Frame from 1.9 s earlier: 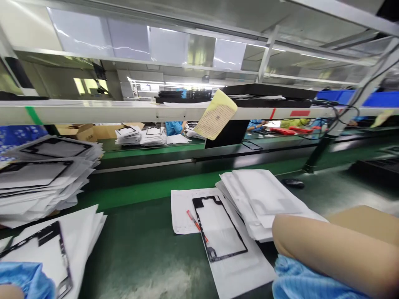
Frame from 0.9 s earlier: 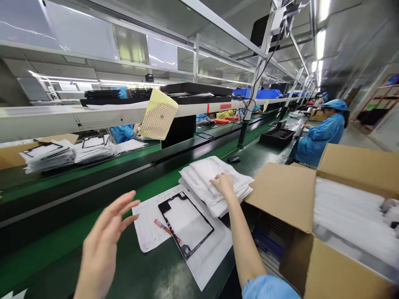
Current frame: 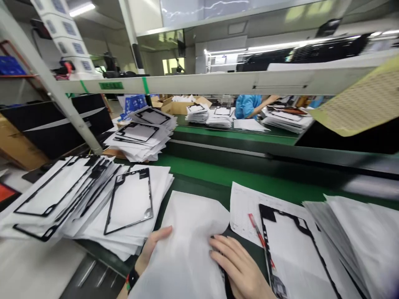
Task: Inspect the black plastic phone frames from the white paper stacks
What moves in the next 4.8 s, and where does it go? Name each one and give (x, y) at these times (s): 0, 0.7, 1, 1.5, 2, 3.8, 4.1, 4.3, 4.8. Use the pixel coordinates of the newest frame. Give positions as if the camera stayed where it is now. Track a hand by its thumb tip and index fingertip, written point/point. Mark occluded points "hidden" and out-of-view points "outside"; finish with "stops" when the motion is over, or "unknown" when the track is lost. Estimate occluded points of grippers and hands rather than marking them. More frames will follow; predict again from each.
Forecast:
white foam sleeve: (187, 245) (134, 201) stops
black plastic frame: hidden (229, 234) (228, 233) (264, 259) (240, 220) (244, 225) (222, 209) (253, 213) (272, 216)
left hand: (179, 228)/(188, 237) (136, 179)/(126, 171) (187, 199)/(194, 177) (222, 252)/(247, 227) (213, 205)/(215, 174) unknown
right hand: (225, 260)/(208, 257) (259, 234)/(252, 231) (262, 242)/(255, 240) (258, 241)/(252, 237) (282, 248)/(266, 237) outside (297, 271)/(281, 288) (320, 228)/(299, 253) outside/(356, 248)

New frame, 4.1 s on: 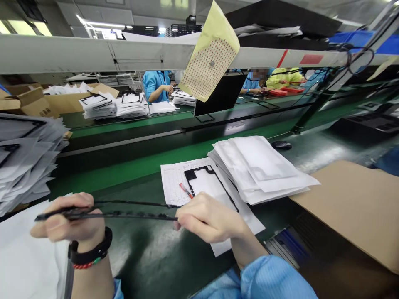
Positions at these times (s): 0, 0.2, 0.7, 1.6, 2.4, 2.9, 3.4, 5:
black plastic frame: (112, 211) (149, 192) (153, 187) (132, 195) (127, 185) (91, 198) (144, 178) outside
white foam sleeve: (262, 164) (262, 164) (262, 164) (262, 164) (262, 164) (262, 164) (262, 164) (228, 171)
right hand: (182, 216)/(183, 233) (192, 173)/(187, 198) (216, 195)/(198, 178) (209, 202)/(186, 177) (185, 170)/(178, 172) (171, 197)/(164, 195) (180, 205)/(174, 204) (236, 166)/(234, 171)

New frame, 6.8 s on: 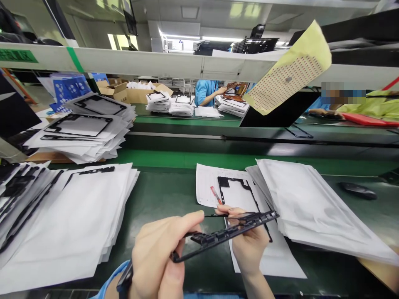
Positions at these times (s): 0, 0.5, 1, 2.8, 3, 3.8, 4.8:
black plastic frame: (224, 231) (222, 235) (209, 234) (180, 217) (188, 212) (204, 189) (185, 198)
right hand: (231, 216)/(230, 216) (226, 217)/(225, 219) (233, 229)/(222, 225) (260, 271)/(236, 239) (239, 203)/(225, 219) (282, 210)/(245, 201) (238, 195)/(228, 200)

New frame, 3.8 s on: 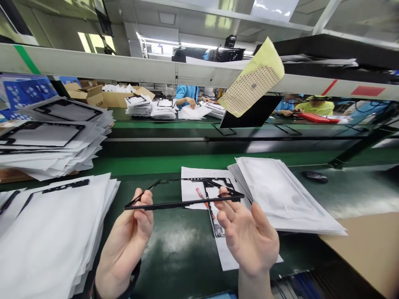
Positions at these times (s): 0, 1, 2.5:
black plastic frame: (184, 193) (162, 205) (194, 207)
left hand: (134, 207)/(136, 191) (158, 203)/(154, 206) (137, 191)/(147, 179)
right hand: (252, 204)/(220, 200) (212, 196)/(205, 202) (229, 213)/(233, 240)

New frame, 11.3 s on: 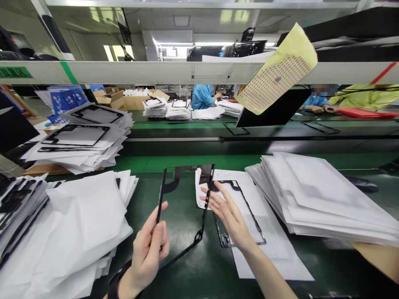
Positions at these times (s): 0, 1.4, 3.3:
black plastic frame: (184, 212) (209, 228) (177, 213)
left hand: (160, 222)/(164, 203) (189, 227)/(198, 205) unknown
right hand: (221, 200)/(215, 187) (225, 222)/(212, 225) (251, 240)/(224, 242)

